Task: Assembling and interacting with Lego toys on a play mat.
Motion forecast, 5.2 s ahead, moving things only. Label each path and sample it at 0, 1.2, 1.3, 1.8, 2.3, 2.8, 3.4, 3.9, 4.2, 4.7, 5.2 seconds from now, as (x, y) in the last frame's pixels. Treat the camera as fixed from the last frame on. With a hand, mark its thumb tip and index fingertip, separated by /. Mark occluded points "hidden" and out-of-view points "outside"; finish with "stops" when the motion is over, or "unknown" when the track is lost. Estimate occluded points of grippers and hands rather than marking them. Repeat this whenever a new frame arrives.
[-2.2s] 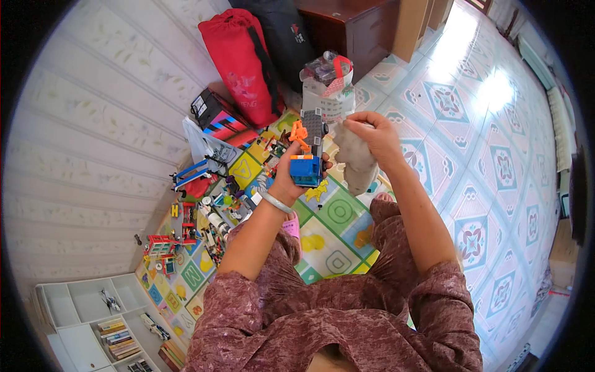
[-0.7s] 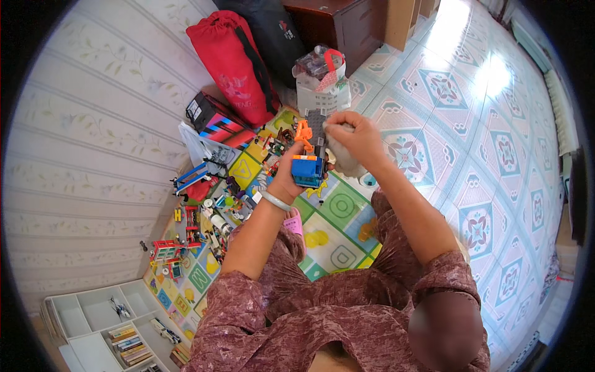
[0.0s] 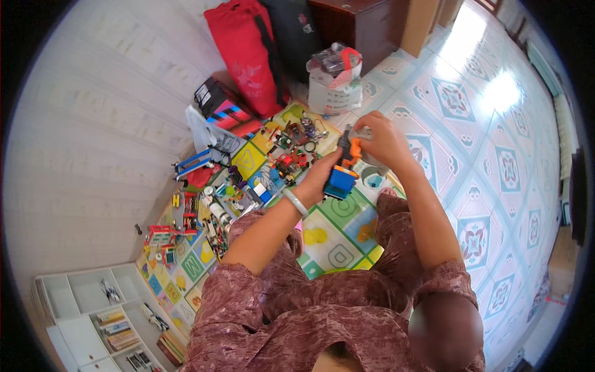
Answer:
blue Lego truck with orange crane: (343, 166) (360, 154) (360, 152) (356, 159) (349, 164) (346, 164) (340, 163) (337, 165) (338, 166) (336, 161) (336, 160)
grey cleaning cloth: (366, 153) (382, 153) (381, 153) (376, 161) (372, 162) (370, 167) (368, 168) (357, 154) (360, 155) (370, 166) (370, 170)
left hand: (337, 146)/(351, 156) (350, 134)/(367, 141) (351, 134)/(366, 141) (349, 137)/(363, 145) (341, 141)/(355, 149) (340, 143)/(353, 150) (331, 139)/(347, 149) (329, 139)/(343, 150) (331, 141)/(345, 151) (330, 141)/(341, 148) (328, 140)/(340, 147)
right hand: (361, 140)/(359, 129) (372, 132)/(369, 124) (373, 128)/(371, 120) (363, 138)/(361, 129) (359, 139)/(358, 131) (356, 136)/(358, 130) (353, 137)/(353, 131) (345, 148)/(345, 144) (347, 149)/(347, 143) (353, 139)/(356, 134) (352, 140)/(354, 135)

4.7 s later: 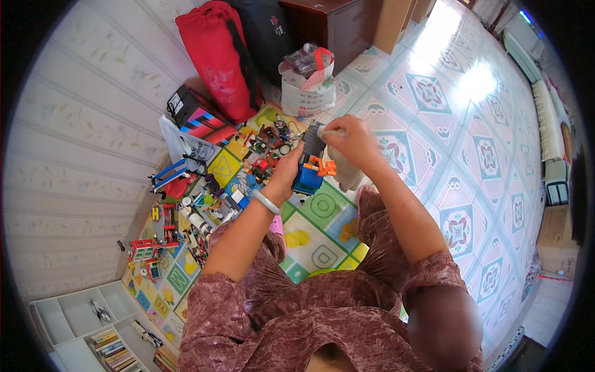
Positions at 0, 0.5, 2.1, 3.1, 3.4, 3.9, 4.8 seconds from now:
blue Lego truck with orange crane: (311, 163) (310, 161) (306, 161) (283, 135) (280, 135) (281, 134) (303, 142)
grey cleaning cloth: (345, 166) (346, 170) (341, 167) (318, 162) (302, 152) (313, 156) (337, 164)
left hand: (303, 143)/(315, 149) (301, 143)/(314, 148) (295, 138)/(311, 148) (264, 121)/(287, 123) (264, 124)/(280, 124) (265, 125)/(277, 125) (296, 129)/(298, 127)
right hand: (327, 139)/(329, 134) (325, 140)/(328, 135) (322, 143)/(323, 141) (313, 138)/(313, 133) (298, 159)/(296, 146) (305, 151)/(305, 138) (319, 133)/(323, 127)

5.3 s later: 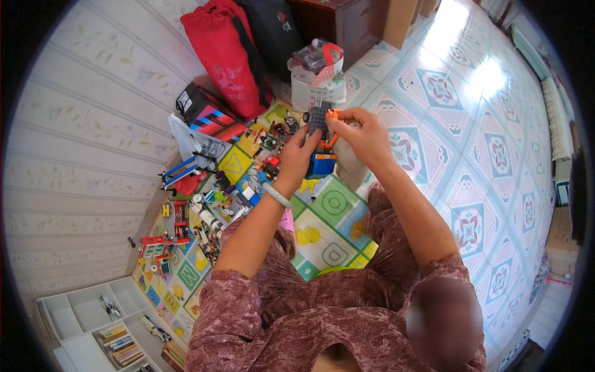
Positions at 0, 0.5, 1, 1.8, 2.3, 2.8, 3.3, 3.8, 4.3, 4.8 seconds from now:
blue Lego truck with orange crane: (322, 141) (319, 140) (305, 142) (292, 135) (285, 133) (283, 129) (274, 120) (276, 120) (275, 113) (269, 110)
grey cleaning cloth: (350, 161) (346, 157) (357, 151) (350, 155) (328, 172) (309, 153) (331, 186) (322, 156) (309, 174) (316, 153)
left hand: (316, 132)/(321, 127) (311, 130)/(317, 127) (296, 127)/(314, 137) (282, 123)/(298, 130) (274, 122)/(288, 126) (267, 122)/(286, 120) (261, 118)/(278, 111) (267, 121)/(280, 113) (264, 115)/(279, 107) (267, 105)/(275, 101)
right hand: (332, 123)/(339, 121) (331, 118)/(341, 112) (349, 110)/(354, 110) (334, 123)/(339, 118) (308, 150)/(308, 141) (301, 157)/(303, 148) (305, 167)/(308, 161) (314, 125)/(317, 119) (292, 149)/(297, 138) (302, 124)/(313, 109)

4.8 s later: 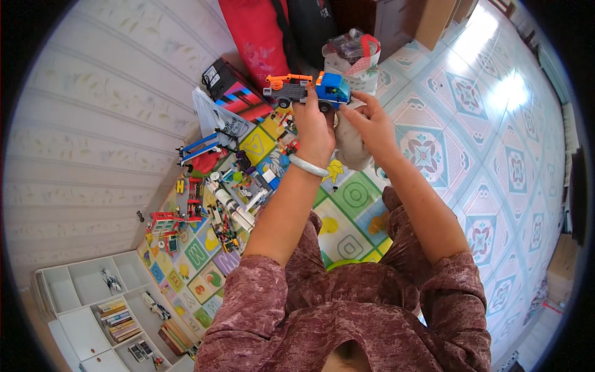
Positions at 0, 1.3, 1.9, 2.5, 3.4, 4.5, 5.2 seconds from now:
blue Lego truck with orange crane: (308, 91) (322, 86) (317, 91) (315, 91) (311, 92) (312, 91) (314, 84)
grey cleaning cloth: (351, 141) (363, 139) (364, 115) (353, 105) (379, 138) (366, 143) (368, 147)
left hand: (306, 86)/(314, 84) (329, 86)/(328, 83) (328, 90)/(324, 88) (330, 92)/(323, 88) (318, 90)/(317, 89) (301, 90)/(311, 91) (318, 84)/(318, 84)
right hand: (342, 110)/(351, 97) (362, 91)/(358, 95) (353, 104)/(356, 96) (350, 111)/(353, 104) (370, 99)/(374, 97) (358, 104)/(363, 103) (371, 102)/(375, 105)

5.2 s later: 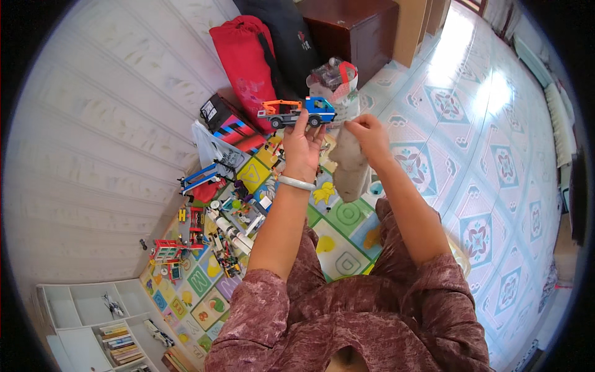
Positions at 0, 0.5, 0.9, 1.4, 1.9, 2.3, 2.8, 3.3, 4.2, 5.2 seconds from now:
blue Lego truck with orange crane: (297, 113) (319, 122) (331, 140) (349, 168) (345, 164) (341, 164) (340, 169) (325, 145) (319, 150) (311, 147)
grey cleaning cloth: (351, 164) (392, 141) (381, 137) (346, 135) (362, 161) (366, 166) (356, 171) (389, 156) (352, 156) (345, 167)
left hand: (301, 112)/(302, 112) (320, 125)/(322, 119) (334, 142)/(331, 138) (354, 161)/(350, 153) (351, 161)/(348, 155) (347, 162)/(345, 156) (344, 164)/(342, 157) (319, 143)/(328, 142) (310, 142)/(324, 143) (304, 140)/(312, 143)
right hand: (349, 123)/(353, 125) (420, 115)/(408, 111) (379, 121)/(381, 115) (352, 141)/(349, 127) (359, 143)/(358, 130) (358, 145)/(355, 131) (350, 153)/(345, 140) (395, 124)/(396, 116) (347, 139)/(349, 126) (338, 160)/(338, 145)

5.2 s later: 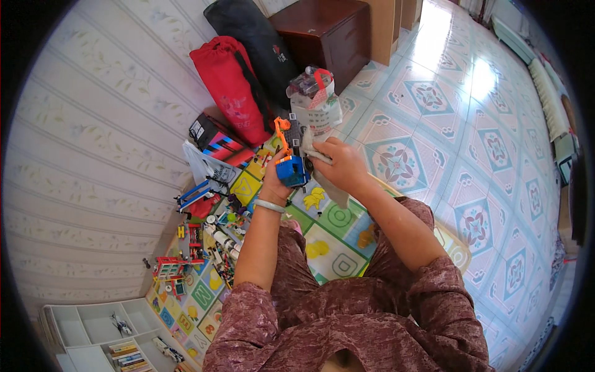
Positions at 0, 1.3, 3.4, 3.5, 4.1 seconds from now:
grey cleaning cloth: (323, 168) (331, 178) (325, 182) stops
left hand: (285, 147)/(292, 149) (287, 147)/(297, 147) (280, 145)/(290, 146) (279, 144)/(288, 145) (272, 143)/(282, 143)
right hand: (316, 162)/(314, 148) (325, 155)/(323, 143) (318, 172)/(309, 160) (319, 167)/(311, 155) (318, 169)/(312, 156)

